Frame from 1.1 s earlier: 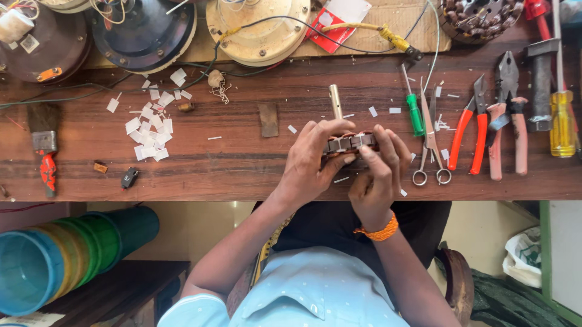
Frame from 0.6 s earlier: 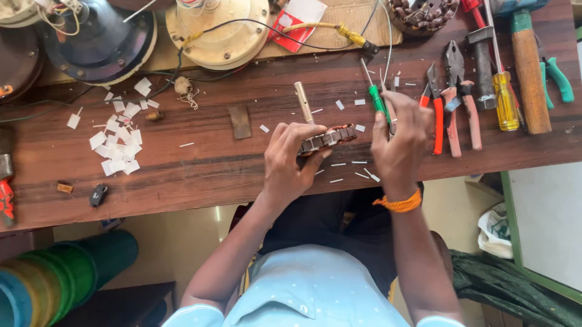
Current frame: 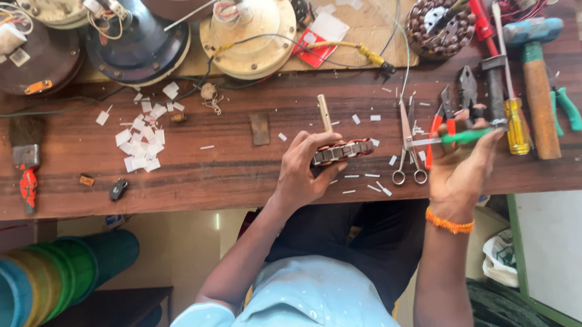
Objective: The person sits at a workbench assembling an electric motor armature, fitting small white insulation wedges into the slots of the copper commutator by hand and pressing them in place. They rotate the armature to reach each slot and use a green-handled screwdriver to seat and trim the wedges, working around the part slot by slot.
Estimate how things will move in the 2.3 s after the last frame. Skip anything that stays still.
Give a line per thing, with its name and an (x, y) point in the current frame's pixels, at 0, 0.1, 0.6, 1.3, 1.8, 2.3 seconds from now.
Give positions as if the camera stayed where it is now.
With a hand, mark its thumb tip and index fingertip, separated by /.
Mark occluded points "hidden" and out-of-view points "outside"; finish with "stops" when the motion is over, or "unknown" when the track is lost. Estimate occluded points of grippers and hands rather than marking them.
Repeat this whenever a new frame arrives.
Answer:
green-handled screwdriver: (452, 139) (436, 150) (424, 169) (404, 152) (406, 154) (393, 158)
right hand: (489, 131)/(478, 115) (465, 138)/(462, 117) (410, 166)/(420, 148) (406, 163)/(415, 128) (393, 156)/(394, 145) (362, 159)/(371, 148)

